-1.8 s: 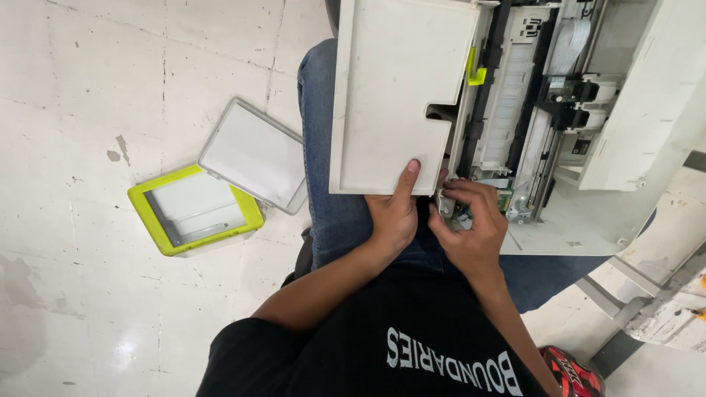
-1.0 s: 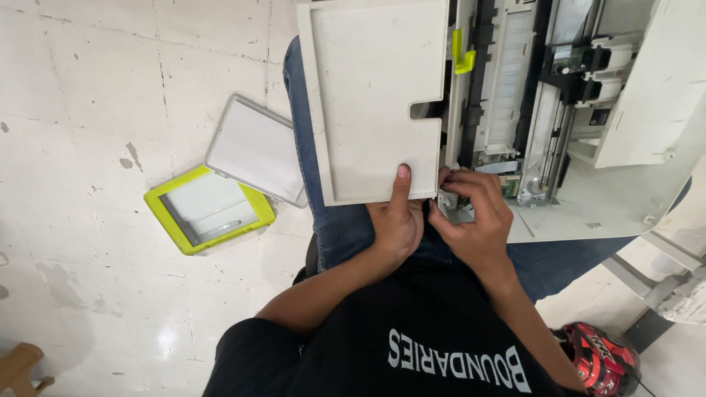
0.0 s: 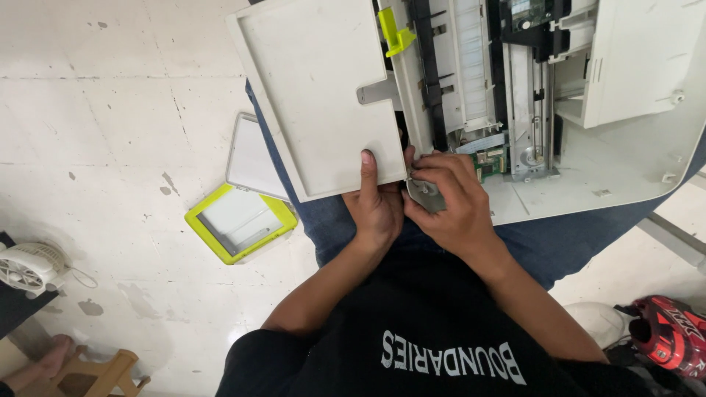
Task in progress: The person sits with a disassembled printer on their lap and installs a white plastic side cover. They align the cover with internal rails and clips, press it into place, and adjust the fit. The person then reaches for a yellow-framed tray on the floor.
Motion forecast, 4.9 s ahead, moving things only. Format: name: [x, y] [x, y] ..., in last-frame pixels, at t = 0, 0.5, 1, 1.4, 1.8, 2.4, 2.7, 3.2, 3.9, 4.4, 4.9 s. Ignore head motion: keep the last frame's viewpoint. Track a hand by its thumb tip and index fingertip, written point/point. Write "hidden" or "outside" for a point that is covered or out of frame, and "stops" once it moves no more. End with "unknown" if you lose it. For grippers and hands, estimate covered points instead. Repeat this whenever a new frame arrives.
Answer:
white plastic printer cover panel: [322, 90] [318, 84] [330, 89] [329, 96] [330, 95] [353, 85] [360, 78] [360, 77] [341, 70] [339, 78] [343, 74]
open white printer body: [546, 83] [536, 74] [504, 80] [504, 81] [502, 83] [468, 65] [462, 62] [476, 58] [515, 44] stops
left hand: [365, 152]/[357, 137] [362, 142]/[358, 128] [364, 139]/[360, 125] [363, 149]/[359, 131] [365, 152]/[360, 131] [373, 147]/[364, 127] [377, 145]/[376, 128] [379, 145]/[372, 125] [362, 133]/[357, 113] [365, 133]/[359, 122] [364, 137]/[362, 124]
right hand: [402, 184]/[412, 172] [402, 183]/[411, 172] [398, 178]/[406, 163] [397, 182]/[406, 167] [395, 182]/[406, 166] [392, 184]/[415, 165] [401, 181]/[419, 166] [393, 179]/[416, 166] [394, 177]/[412, 165] [394, 177]/[414, 163] [395, 161]/[413, 154]

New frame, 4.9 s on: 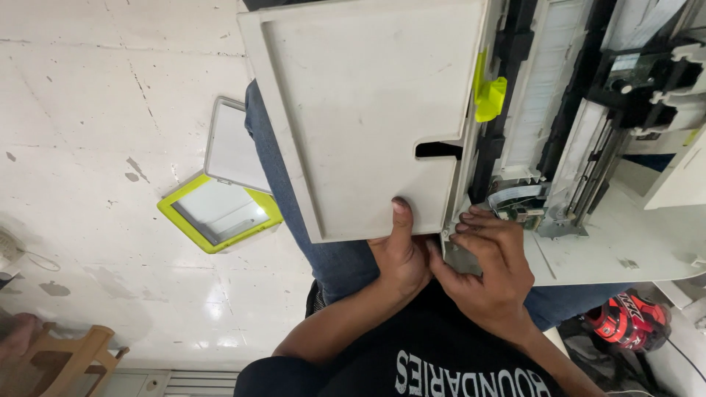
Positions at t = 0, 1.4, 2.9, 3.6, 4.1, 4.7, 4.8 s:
white plastic printer cover panel: [370, 119] [385, 109] [379, 117] [360, 119] [359, 117] [367, 116] [369, 114]
open white printer body: [590, 135] [588, 136] [599, 135] [612, 140] [602, 144] [594, 143] [596, 145]
left hand: [396, 203]/[386, 174] [405, 188]/[395, 171] [419, 194]/[404, 174] [409, 193]/[398, 180] [403, 195]/[393, 177] [407, 184]/[397, 168] [409, 184]/[399, 169]
right hand: [432, 238]/[455, 235] [423, 221]/[442, 226] [424, 225]/[462, 225] [430, 230]/[459, 220] [443, 217]/[469, 182] [467, 205]/[478, 184] [469, 207]/[480, 185]

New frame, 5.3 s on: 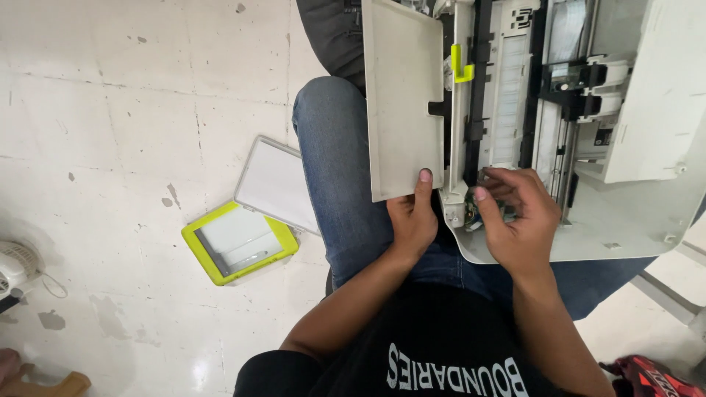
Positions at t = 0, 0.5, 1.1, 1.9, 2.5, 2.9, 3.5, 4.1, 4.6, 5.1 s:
white plastic printer cover panel: [404, 101] [395, 110] [391, 111] [386, 111] [392, 108] [390, 107] [392, 107] [410, 105] [417, 108] [414, 102]
open white printer body: [568, 110] [571, 115] [564, 123] [553, 118] [553, 118] [555, 120] [561, 120] [566, 132] [561, 130] [558, 126]
left hand: [423, 166]/[423, 157] [416, 182]/[416, 170] [415, 179]/[417, 169] [414, 169]/[421, 167] [414, 167]/[424, 167] [415, 172]/[420, 167] [419, 177]/[419, 166] [435, 187]/[436, 172] [448, 212]/[425, 159] [417, 194]/[413, 148]
right hand: [479, 185]/[489, 170] [478, 195]/[488, 178] [461, 156]/[473, 138] [445, 150]/[458, 132] [444, 150]/[456, 134] [449, 152]/[462, 134] [459, 155]/[472, 137] [398, 180]/[416, 130] [417, 160]/[422, 138] [416, 153]/[423, 125]

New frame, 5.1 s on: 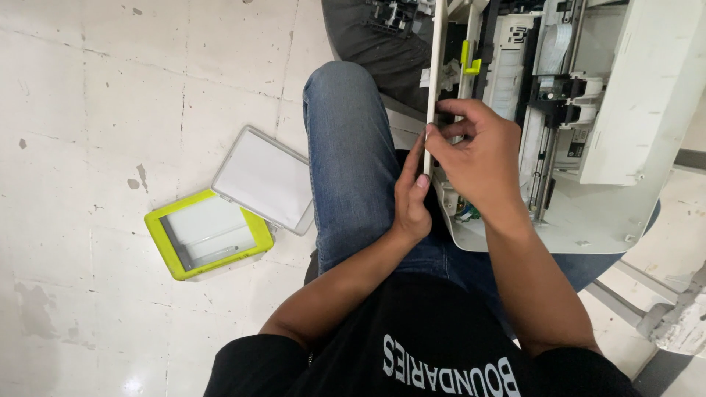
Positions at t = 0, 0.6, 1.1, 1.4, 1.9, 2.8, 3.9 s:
white plastic printer cover panel: [434, 83] [443, 89] [440, 91] [442, 89] [452, 84] [448, 96] [434, 99]
open white printer body: [565, 110] [553, 109] [544, 108] [546, 111] [571, 100] [591, 92] [552, 57]
left hand: [425, 172]/[422, 132] [434, 163]/[428, 132] [434, 155]/[431, 131] [435, 154]/[432, 131] [434, 147]/[435, 124] [464, 48]/[450, 10] [463, 64]/[451, 13]
right hand: [432, 129]/[441, 104] [446, 130]/[448, 111] [453, 121]/[453, 106] [458, 118]/[456, 104] [449, 126]/[462, 105] [442, 139]/[453, 112] [452, 17]/[478, 4]

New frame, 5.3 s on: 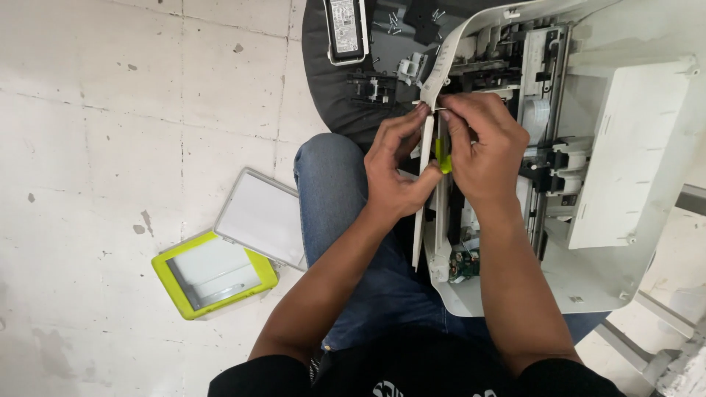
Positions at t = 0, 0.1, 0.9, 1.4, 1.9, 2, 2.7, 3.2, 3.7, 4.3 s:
white plastic printer cover panel: [422, 190] [423, 190] [434, 179] [436, 186] [439, 189] [442, 178] [436, 179] [434, 180] [436, 180] [448, 191]
open white printer body: [554, 165] [556, 165] [541, 179] [541, 200] [557, 205] [559, 200] [552, 197] [557, 200] stops
left hand: [439, 157]/[423, 115] [440, 157]/[424, 114] [450, 145]/[430, 107] [454, 139]/[434, 110] [438, 272]/[459, 254] [445, 262]/[455, 243] [445, 267]/[451, 249] [447, 267]/[443, 246] [450, 268]/[453, 246] [452, 260]/[466, 228]
right hand: [448, 104]/[443, 98] [447, 104]/[442, 99] [467, 150]/[475, 126] [429, 269]/[442, 261] [434, 266]/[448, 266] [438, 265]/[450, 266] [431, 262]/[445, 266] [432, 263]/[447, 269] [434, 261]/[448, 265] [436, 266]/[452, 261]

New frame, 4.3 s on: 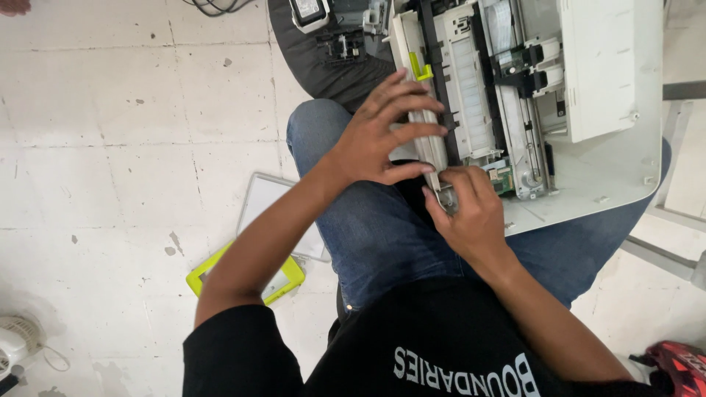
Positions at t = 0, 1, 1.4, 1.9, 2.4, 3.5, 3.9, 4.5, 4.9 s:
white plastic printer cover panel: [414, 97] [413, 85] [412, 94] [408, 106] [409, 104] [396, 106] [413, 109] [410, 110] [421, 112]
open white printer body: [529, 88] [520, 110] [515, 119] [522, 110] [537, 100] [542, 93] [540, 94] [539, 93] [550, 96]
left hand: [435, 166]/[441, 130] [407, 115]/[408, 104] [411, 117]/[418, 108] [383, 113]/[378, 109] [389, 122]/[400, 108] [353, 146]/[360, 108] [403, 147]/[376, 108] [437, 134]/[395, 107] [457, 148]/[419, 107]
right hand: [428, 188]/[442, 178] [441, 179]/[448, 202] [423, 197]/[443, 200] [479, 190]/[487, 185] [554, 180]/[559, 175] [584, 185]/[585, 182] [570, 185]/[573, 179] [562, 173]/[567, 172] [549, 185]/[554, 184]

